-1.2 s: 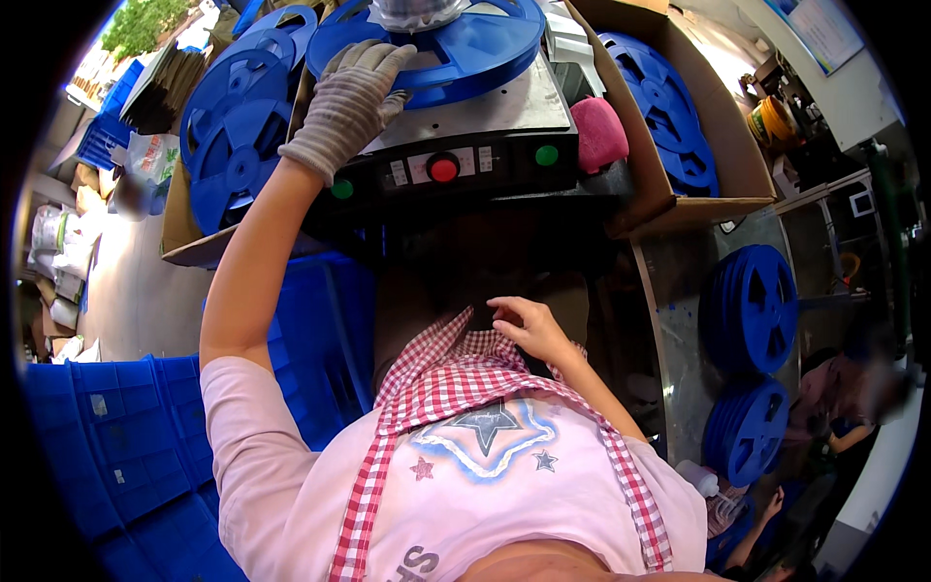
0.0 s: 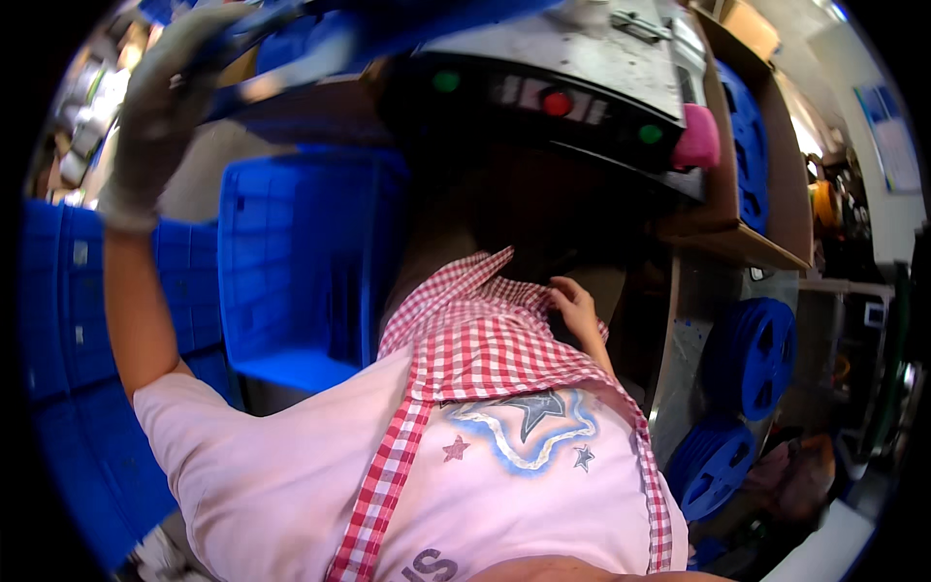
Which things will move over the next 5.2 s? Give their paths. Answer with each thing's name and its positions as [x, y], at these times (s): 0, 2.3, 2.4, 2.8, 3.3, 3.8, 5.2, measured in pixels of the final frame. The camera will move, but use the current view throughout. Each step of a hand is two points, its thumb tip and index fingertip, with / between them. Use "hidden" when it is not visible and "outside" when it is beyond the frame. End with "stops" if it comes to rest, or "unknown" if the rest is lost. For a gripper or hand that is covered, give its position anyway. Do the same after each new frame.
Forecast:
blue plastic reel half: hidden outside [463, 10] [630, 189] [597, 171] [535, 138] [587, 57]
blue plastic reel half: hidden [840, 194] [816, 202] [648, 272] [651, 195] [655, 181] [605, 27]
left hand: [216, 62]/[235, 26] [310, 7]/outside [384, 39]/outside [593, 164]/[656, 172] [590, 236]/[594, 127] [581, 217]/[580, 128] [493, 16]/[508, 5]
right hand: [552, 291]/[551, 280] [828, 211]/[815, 185] [827, 239]/[796, 193] [647, 167]/[587, 136] [641, 162]/[620, 112] [610, 198]/[621, 131] [630, 64]/[630, 12]

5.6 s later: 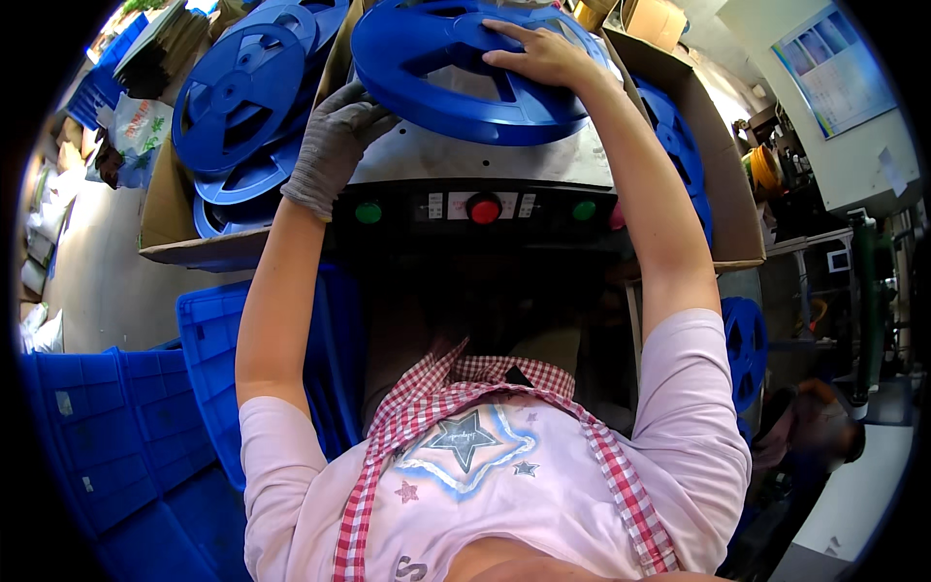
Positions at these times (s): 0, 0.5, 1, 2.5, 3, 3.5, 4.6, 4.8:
blue plastic reel half: [473, 76] [487, 74] [487, 74] [487, 74] [486, 56] [154, 372] hidden hidden
blue plastic reel half: [477, 44] [483, 45] [483, 45] [483, 45] [486, 26] [148, 351] hidden hidden
blue plastic reel half: hidden [671, 136] [671, 136] [701, 225] [698, 219] [743, 339] [711, 270] [719, 291]
blue plastic reel half: [237, 96] [237, 96] [237, 96] [237, 96] [237, 96] [238, 99] [240, 104] [266, 104]
left hand: [371, 107]/[388, 83] [352, 214]/[332, 147] [356, 220]/[337, 150] [441, 131]/[483, 81] [451, 69]/[472, 51] [102, 402]/[89, 371] [249, 128]/[219, 109] [257, 129]/[236, 105]
right hand: [485, 60]/[490, 23] [615, 191]/[636, 126] [590, 213]/[610, 140] [703, 313]/[700, 270] [694, 229]/[722, 215] [756, 364]/[736, 315] [730, 316]/[695, 269] [722, 329]/[707, 288]

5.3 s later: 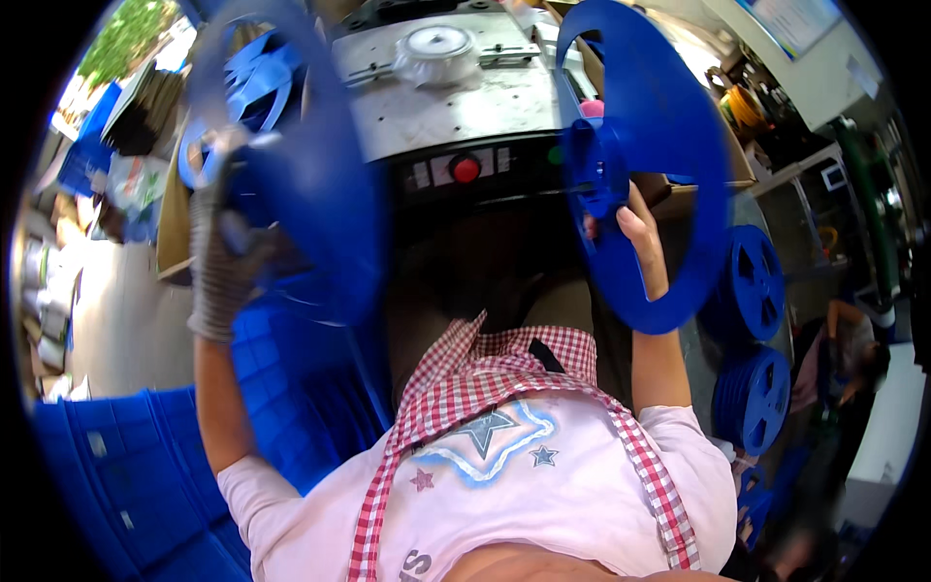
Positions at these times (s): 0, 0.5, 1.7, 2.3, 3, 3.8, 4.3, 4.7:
blue plastic reel half: [626, 164] [617, 227] [511, 218] [469, 219] [417, 43] [412, 51] stops
blue plastic reel half: [284, 175] [513, 215] [426, 236] [403, 233] [422, 67] stops
left hand: [260, 233]/[230, 164] [499, 265]/[511, 221] [466, 259]/[451, 228] [464, 258]/[441, 213] [358, 97]/[363, 78] [347, 183]/[310, 136] [355, 406]/[329, 401] [362, 402]/[334, 402]
right hand: [618, 209]/[597, 175] [574, 245]/[527, 214] [479, 250]/[471, 190] [480, 245]/[477, 180] [440, 51]/[439, 23] [538, 145]/[538, 84] [551, 213]/[553, 178] [532, 234]/[528, 197]

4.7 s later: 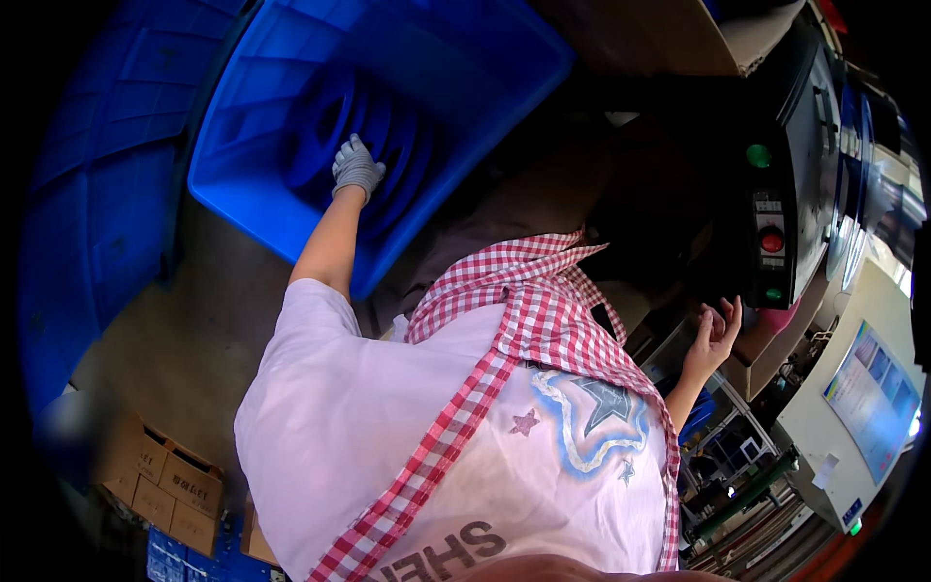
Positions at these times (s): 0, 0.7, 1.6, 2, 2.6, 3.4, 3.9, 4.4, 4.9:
blue plastic reel half: [327, 128] [360, 147] [350, 130] [343, 130] hidden hidden hidden hidden hidden
blue plastic reel half: [346, 131] [374, 154] [367, 137] [359, 139] hidden hidden hidden hidden hidden
blue plastic reel half: [864, 182] [864, 182] [864, 182] [864, 182] [863, 198] [355, 72] [352, 127] hidden hidden
blue plastic reel half: [845, 182] [845, 182] [845, 182] [845, 182] [844, 198] [334, 61] [336, 120] hidden hidden
blue plastic reel half: hidden hidden hidden hidden hidden hidden hidden [760, 329] [742, 323]
left hand: [381, 164]/[352, 133] [349, 166]/[353, 146] [363, 158]/[336, 136] [340, 147]/[320, 132] [852, 194]/[869, 209] [291, 86]/[294, 72] [351, 77]/[350, 67] unknown
right hand: [709, 311]/[737, 297] [688, 300]/[713, 283] [684, 301]/[708, 287] [683, 303]/[706, 292] [696, 337]/[722, 330] [683, 300]/[703, 285] [700, 323]/[721, 311] [777, 340]/[777, 340] [746, 317]/[749, 328]

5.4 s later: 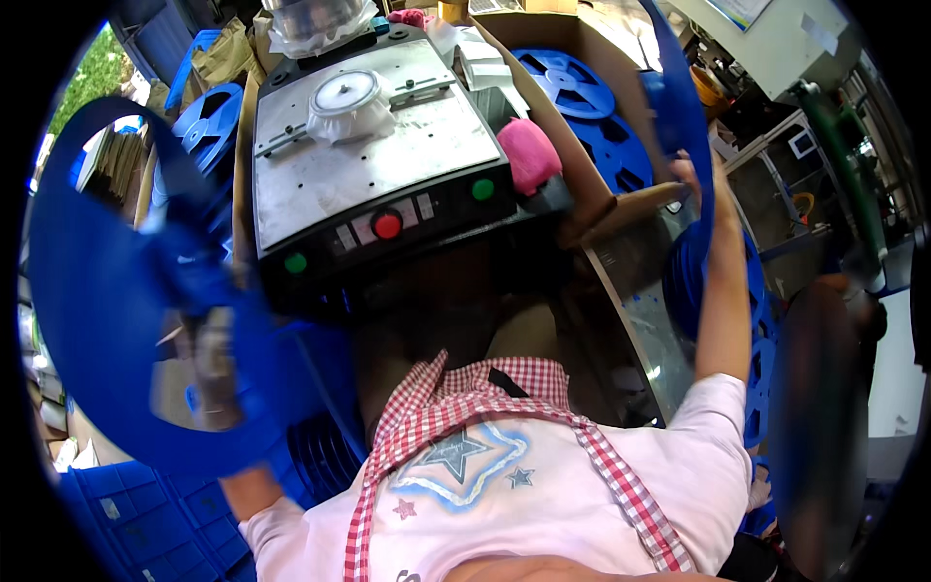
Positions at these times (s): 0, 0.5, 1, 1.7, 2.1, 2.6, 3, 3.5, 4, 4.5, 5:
blue plastic reel half: [160, 284] [458, 300] [520, 312] [393, 294] [376, 314] [407, 314] [402, 310] [408, 304] [371, 330] [364, 130] [348, 113]
blue plastic reel half: [676, 109] [543, 276] [560, 335] [516, 268] [453, 291] [494, 286] [492, 284] [493, 279] [410, 288] [365, 93] [339, 83]
left hand: [220, 328]/[191, 280] [442, 342]/[435, 301] [450, 361]/[493, 321] [443, 351]/[405, 290] [448, 353]/[408, 290] [435, 364]/[381, 282] [431, 358]/[384, 282] [439, 354]/[377, 284] [425, 356]/[396, 297] [290, 165]/[297, 149] [264, 196]/[257, 169]
right hand: [678, 167]/[672, 114] [488, 330]/[471, 307] [503, 360]/[495, 328] [480, 346]/[482, 277] [447, 345]/[466, 273] [455, 328]/[444, 264] [454, 330]/[444, 266] [449, 330]/[440, 265] [455, 360]/[447, 262] [391, 114]/[378, 69] [363, 84]/[359, 40]

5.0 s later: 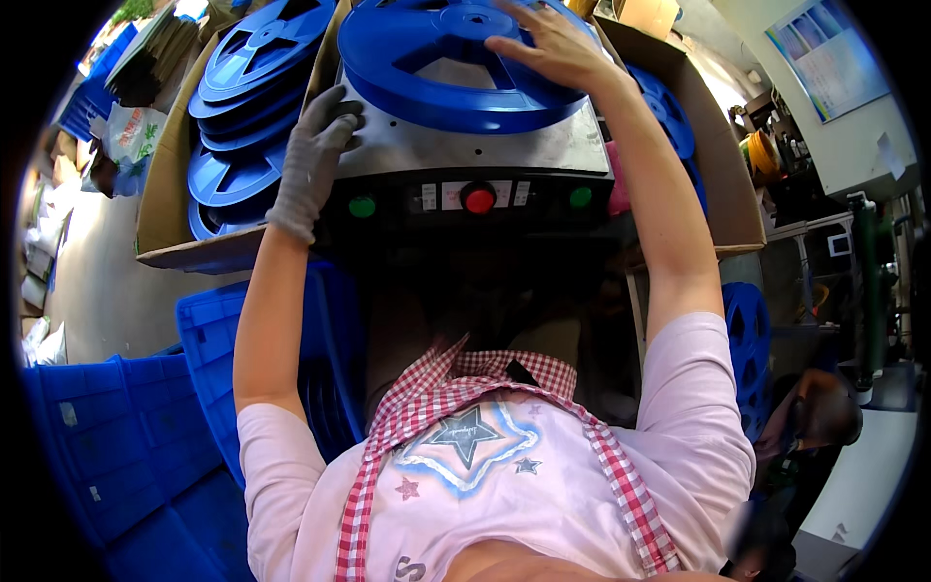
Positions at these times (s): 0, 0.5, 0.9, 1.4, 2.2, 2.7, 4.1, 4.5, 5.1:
blue plastic reel half: [473, 32] [495, 36] [495, 36] [495, 36] [495, 36] [495, 36] hidden hidden hidden
blue plastic reel half: hidden [681, 120] [662, 113] [664, 106] [733, 321] [741, 327] [710, 302] [738, 300] [732, 312]
blue plastic reel half: [266, 44] [266, 44] [266, 44] [266, 44] [266, 44] [266, 44] [266, 44] [266, 44] [301, 43]
left hand: [351, 121]/[348, 88] [352, 206]/[324, 147] [325, 246]/[312, 205] [444, 264]/[461, 231] [618, 235]/[619, 246] [605, 210]/[624, 163] [231, 285]/[228, 268] [333, 62]/[339, 16] [280, 95]/[293, 79]
right hand: [502, 43]/outside [583, 195]/[596, 142] [655, 140]/[664, 132] [679, 138]/[686, 134] [796, 334]/[769, 274] [742, 381]/[703, 326] [720, 361]/[684, 297] [741, 354]/[717, 299] [735, 355]/[715, 308]

